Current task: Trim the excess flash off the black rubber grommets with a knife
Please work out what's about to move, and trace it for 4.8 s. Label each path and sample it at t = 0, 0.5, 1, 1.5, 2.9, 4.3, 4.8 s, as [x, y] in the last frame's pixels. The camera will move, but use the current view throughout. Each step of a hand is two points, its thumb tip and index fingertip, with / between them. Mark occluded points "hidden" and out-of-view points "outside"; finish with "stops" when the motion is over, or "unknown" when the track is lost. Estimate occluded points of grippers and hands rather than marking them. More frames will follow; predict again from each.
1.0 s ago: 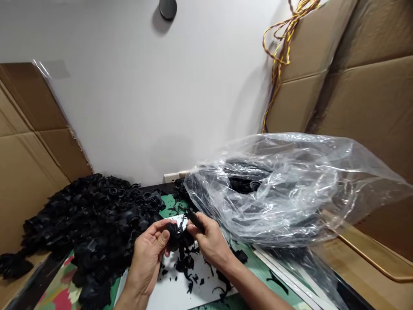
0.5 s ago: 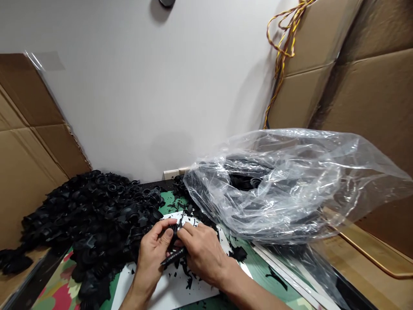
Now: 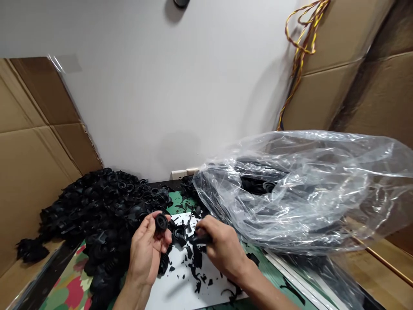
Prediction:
black ribbed rubber grommet: [161, 224] [175, 229] [187, 232] [190, 248] [185, 227] [187, 232] [189, 233]
black-handled trimming knife: [201, 240] [208, 241] [204, 230] [200, 222] [216, 224] [227, 221] [234, 213]
left hand: [159, 214]/[160, 212] [169, 219]/[177, 226] [192, 233]/[187, 223] [206, 257]/[204, 266] [184, 227]/[189, 223] [186, 232]/[188, 224] [189, 232]/[190, 224]
right hand: [209, 236]/[196, 234] [199, 228]/[191, 222] [195, 226]/[193, 234] [200, 221]/[202, 228] [201, 221]/[198, 223] [209, 230]/[204, 223] [221, 217]/[218, 217]

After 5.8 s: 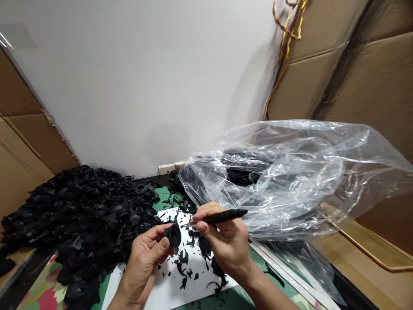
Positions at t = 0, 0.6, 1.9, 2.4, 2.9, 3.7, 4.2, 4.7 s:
black ribbed rubber grommet: [173, 236] [165, 231] [171, 231] [173, 231] [174, 232] [173, 228] [172, 231] [175, 232]
black-handled trimming knife: [218, 217] [199, 247] [204, 230] [203, 231] [195, 274] [208, 240] [206, 225] [208, 225]
left hand: [171, 236]/[171, 227] [162, 232]/[171, 225] [170, 234]/[171, 222] [171, 232]/[173, 222] [176, 236]/[176, 226] [171, 230]/[171, 237] [171, 231]/[169, 237] [172, 231]/[167, 236]
right hand: [201, 219]/[198, 220] [198, 260]/[192, 264] [181, 235]/[179, 232] [180, 236]/[179, 232] [181, 249]/[170, 258] [185, 236]/[181, 240] [188, 239]/[187, 240] [188, 232]/[184, 233]

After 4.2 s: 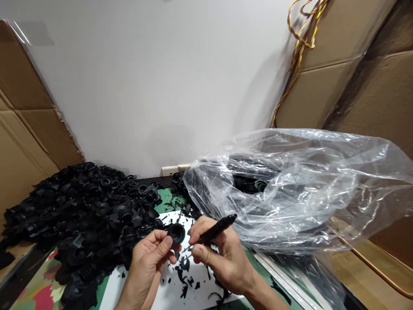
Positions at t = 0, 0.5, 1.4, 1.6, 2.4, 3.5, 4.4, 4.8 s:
black ribbed rubber grommet: [176, 234] [179, 236] [178, 242] [178, 238] [181, 239] [176, 235] [176, 240] [176, 243]
black-handled trimming knife: [214, 232] [215, 232] [210, 248] [217, 254] [228, 214] [222, 219] [208, 238] [208, 236]
right hand: [195, 245]/[192, 246] [194, 237]/[190, 238] [188, 249]/[183, 256] [189, 247]/[186, 255] [211, 219]/[209, 223] [200, 226]/[200, 228] [188, 242]/[185, 247] [188, 241]/[185, 247]

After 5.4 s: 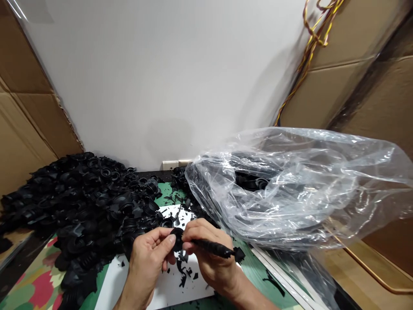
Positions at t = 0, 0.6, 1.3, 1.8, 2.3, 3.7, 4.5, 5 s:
black ribbed rubber grommet: [177, 239] [177, 237] [177, 233] [178, 233] [179, 233] [185, 225] [179, 227] [193, 219]
black-handled trimming knife: [210, 246] [223, 212] [196, 221] [191, 220] [194, 220] [200, 215] [196, 216] [202, 212]
left hand: [176, 232]/[178, 233] [175, 231]/[173, 231] [175, 229]/[175, 226] [170, 232]/[174, 240] [172, 236]/[178, 236] [166, 229]/[160, 253] [173, 228]/[171, 245] [173, 236]/[167, 250]
right hand: [185, 240]/[180, 248] [204, 216]/[203, 219] [182, 227]/[182, 229] [179, 229]/[191, 235] [179, 228]/[190, 237] [185, 221]/[197, 231] [180, 224]/[192, 234] [186, 222]/[189, 224]

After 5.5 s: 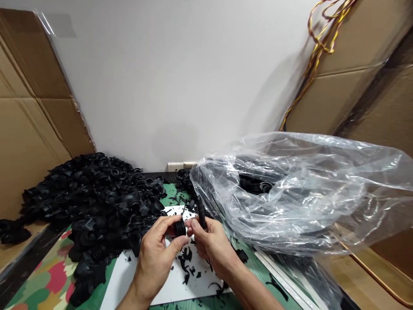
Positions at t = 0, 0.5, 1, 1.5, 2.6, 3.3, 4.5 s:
black-handled trimming knife: [202, 215] [204, 216] [204, 215] [202, 218] [230, 208] [217, 221] [221, 208]
left hand: [183, 235]/[182, 218] [184, 232]/[181, 220] [183, 231]/[180, 223] [182, 233]/[179, 227] [175, 231]/[174, 232] [179, 233]/[178, 236] [179, 232]/[178, 233]
right hand: [189, 219]/[188, 228] [189, 224]/[199, 232] [189, 224]/[198, 232] [187, 225]/[196, 232] [216, 207]/[205, 224] [191, 228]/[193, 227] [203, 210]/[201, 217]

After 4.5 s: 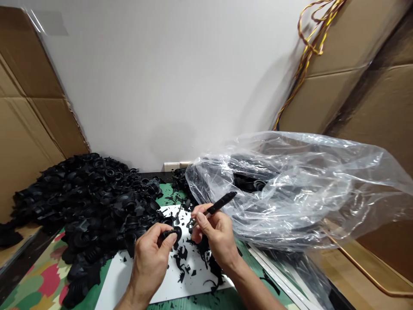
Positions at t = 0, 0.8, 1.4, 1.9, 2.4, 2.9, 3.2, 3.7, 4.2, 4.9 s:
black-handled trimming knife: [215, 208] [199, 214] [207, 223] [207, 229] [196, 212] [194, 215] [194, 217] [194, 218] [191, 216] [195, 215]
left hand: [174, 231]/[174, 233] [170, 231]/[170, 231] [170, 230]/[171, 232] [173, 233]/[174, 237] [180, 235]/[173, 231] [180, 236]/[177, 222] [181, 234]/[176, 222] [185, 244]/[185, 221] [181, 232]/[174, 223] [182, 237]/[177, 219]
right hand: [197, 209]/[196, 216] [180, 225]/[184, 229] [183, 228]/[183, 226] [185, 230]/[182, 233] [183, 221]/[186, 229] [182, 224]/[186, 233] [182, 222]/[187, 230] [182, 223]/[187, 231] [177, 230]/[183, 237] [180, 224]/[184, 234]

